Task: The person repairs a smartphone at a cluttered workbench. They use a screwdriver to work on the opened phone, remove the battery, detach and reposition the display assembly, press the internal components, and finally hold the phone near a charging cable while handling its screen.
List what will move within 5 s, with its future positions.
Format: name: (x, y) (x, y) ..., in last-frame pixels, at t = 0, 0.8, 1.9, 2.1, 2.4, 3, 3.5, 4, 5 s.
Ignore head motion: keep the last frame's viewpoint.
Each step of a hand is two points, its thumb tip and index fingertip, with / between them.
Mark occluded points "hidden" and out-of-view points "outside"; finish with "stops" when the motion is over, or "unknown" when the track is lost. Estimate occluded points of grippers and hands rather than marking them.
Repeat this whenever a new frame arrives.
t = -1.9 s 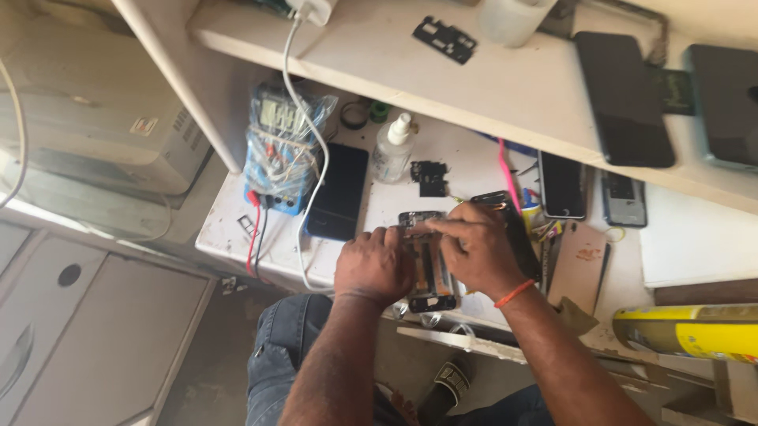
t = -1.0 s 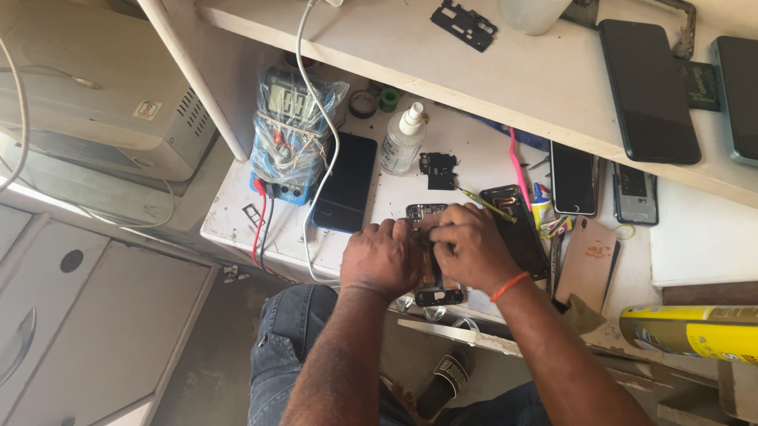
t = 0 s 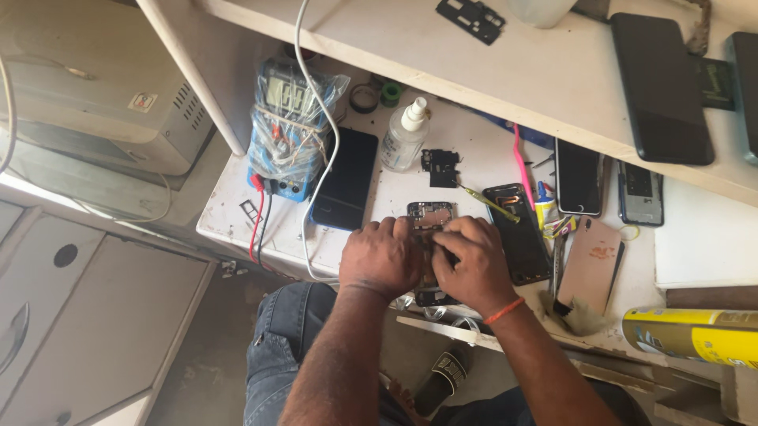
opened smartphone with exposed circuit board and orange flex cables: (434, 253) (435, 252) (437, 253) (434, 253) (433, 254) (433, 254) (432, 254) (433, 252) (484, 247)
left hand: (412, 244)/(401, 234) (411, 242)/(402, 232) (417, 246)/(405, 234) (414, 245)/(404, 234) (413, 243)/(401, 234) (411, 244)/(400, 234) (409, 246)/(399, 233) (417, 247)/(401, 240) (459, 256)/(450, 237)
right hand: (437, 250)/(436, 239) (430, 233)/(432, 234) (439, 262)/(436, 251) (439, 267)/(434, 249) (438, 266)/(431, 248) (438, 262)/(431, 243) (453, 259)/(453, 239) (449, 273)/(459, 258) (500, 290)/(519, 266)

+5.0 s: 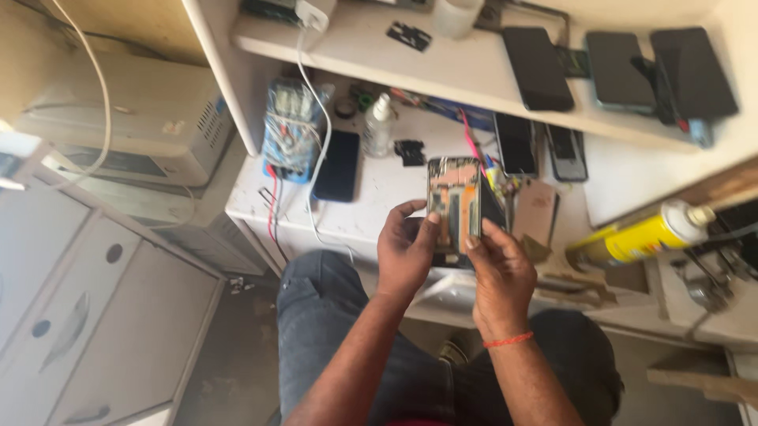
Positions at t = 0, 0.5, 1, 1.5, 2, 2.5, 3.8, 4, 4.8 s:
opened smartphone with exposed circuit board and orange flex cables: (454, 211) (500, 256) (502, 267) (515, 268) (535, 266) (522, 268) (464, 269) (458, 277) (495, 309)
left hand: (435, 218)/(426, 207) (462, 279)/(463, 232) (464, 278)/(479, 255) (493, 318)/(501, 260) (488, 316)/(501, 278) (476, 302)/(489, 276) (441, 262)/(455, 271) (448, 271)/(459, 262) (485, 312)/(483, 299)
right hand: (471, 243)/(484, 223) (524, 299)/(542, 274) (536, 310)/(552, 286) (535, 296)/(514, 280) (536, 282)/(510, 290) (527, 290)/(499, 289) (495, 302)/(500, 273) (493, 303)/(496, 275) (506, 297)/(544, 236)

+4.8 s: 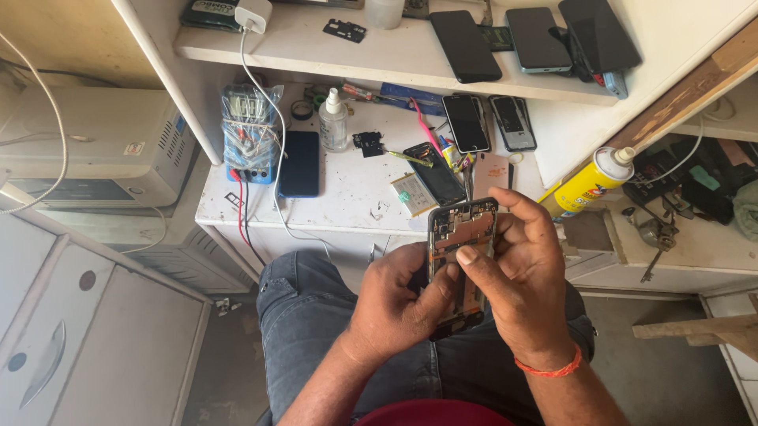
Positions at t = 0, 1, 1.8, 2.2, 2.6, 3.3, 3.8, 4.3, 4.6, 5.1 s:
opened smartphone with exposed circuit board and orange flex cables: (459, 265) (464, 267) (462, 270) (463, 271) (462, 274) (453, 277) (447, 277) (450, 281) (426, 252) (429, 251)
left hand: (451, 270)/(450, 261) (452, 276)/(440, 274) (450, 278)/(439, 276) (454, 277)/(441, 274) (452, 278)/(441, 275) (440, 282)/(429, 281) (434, 278)/(429, 275) (443, 272)/(448, 276) (414, 251)/(421, 246) (417, 262)/(423, 243)
right hand: (466, 251)/(492, 190) (461, 251)/(485, 192) (460, 262)/(480, 198) (458, 262)/(481, 200) (459, 265)/(481, 212) (446, 267)/(467, 223) (443, 265)/(458, 224) (442, 264)/(454, 216) (453, 262)/(445, 249) (462, 259)/(456, 247)

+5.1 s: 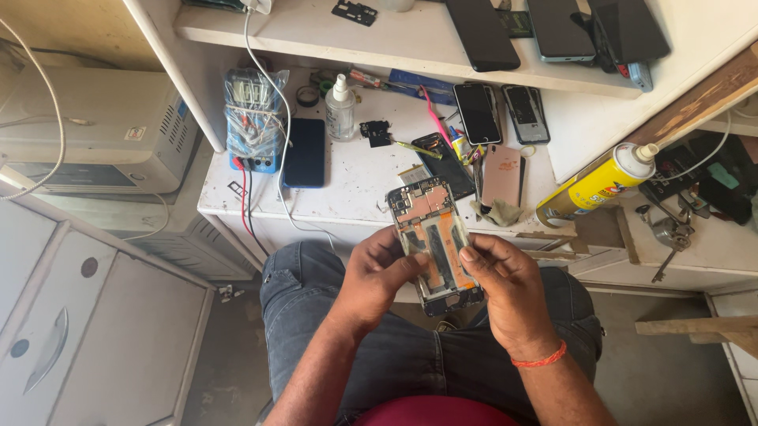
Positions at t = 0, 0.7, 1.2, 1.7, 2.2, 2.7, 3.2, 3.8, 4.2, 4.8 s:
opened smartphone with exposed circuit board and orange flex cables: (436, 246) (434, 245) (433, 245) (433, 245) (434, 247) (429, 240) (428, 227) (420, 232) (414, 241) (403, 243)
left hand: (424, 258)/(429, 238) (417, 257)/(428, 239) (417, 256)/(428, 239) (418, 256)/(429, 237) (394, 246)/(423, 230) (406, 260)/(423, 236) (415, 254)/(422, 225) (410, 251)/(409, 213) (420, 264)/(431, 247) (399, 237)/(422, 218)
right hand: (470, 256)/(464, 242) (468, 258)/(459, 242) (468, 258)/(459, 243) (467, 259)/(460, 243) (466, 260)/(460, 241) (455, 257)/(466, 217) (437, 270)/(443, 267) (442, 273)/(446, 271) (446, 270)/(449, 270) (420, 282)/(430, 276)

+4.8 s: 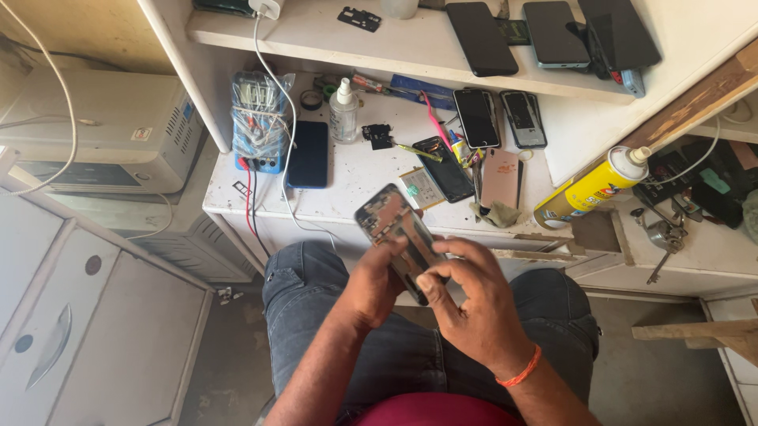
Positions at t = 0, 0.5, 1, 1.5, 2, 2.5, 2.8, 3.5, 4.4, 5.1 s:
opened smartphone with exposed circuit board and orange flex cables: (404, 243) (429, 253) (424, 261) (425, 261) (431, 260) (437, 259) (433, 256) (428, 249) (430, 247) (429, 242)
left hand: (400, 237)/(422, 219) (383, 229)/(434, 215) (377, 224)/(440, 222) (375, 221)/(441, 220) (378, 220)/(439, 215) (379, 221)/(443, 224) (378, 216)/(441, 219) (392, 220)/(441, 222) (397, 213)/(446, 219) (430, 228)/(443, 218)
right hand: (421, 280)/(431, 273) (411, 270)/(426, 271) (437, 262)/(440, 273) (442, 265)/(444, 273) (445, 267)/(457, 272) (455, 261)/(464, 266) (452, 262)/(460, 258) (439, 277)/(450, 276) (463, 285)/(425, 258) (420, 284)/(444, 242)

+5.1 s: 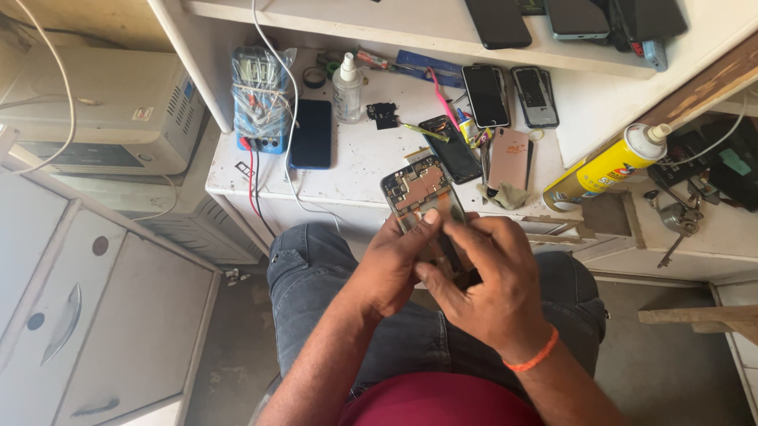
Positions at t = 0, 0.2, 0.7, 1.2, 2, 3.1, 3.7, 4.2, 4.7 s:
opened smartphone with exposed circuit board and orange flex cables: (434, 224) (437, 230) (456, 238) (495, 215) (468, 214) (468, 215) (466, 215) (456, 182) (456, 194)
left hand: (435, 210)/(449, 199) (430, 210)/(456, 207) (451, 269)/(465, 207) (467, 235)/(474, 232) (421, 213)/(420, 197) (420, 213)/(419, 194) (421, 212)/(420, 193) (414, 181)/(407, 172) (419, 203)/(410, 179)
right hand: (425, 265)/(449, 224) (435, 246)/(454, 231) (462, 233)/(498, 191) (505, 216)/(562, 182) (481, 228)/(500, 202) (483, 234)/(498, 206) (484, 231)/(497, 207) (467, 193)/(479, 181) (468, 204)/(480, 193)

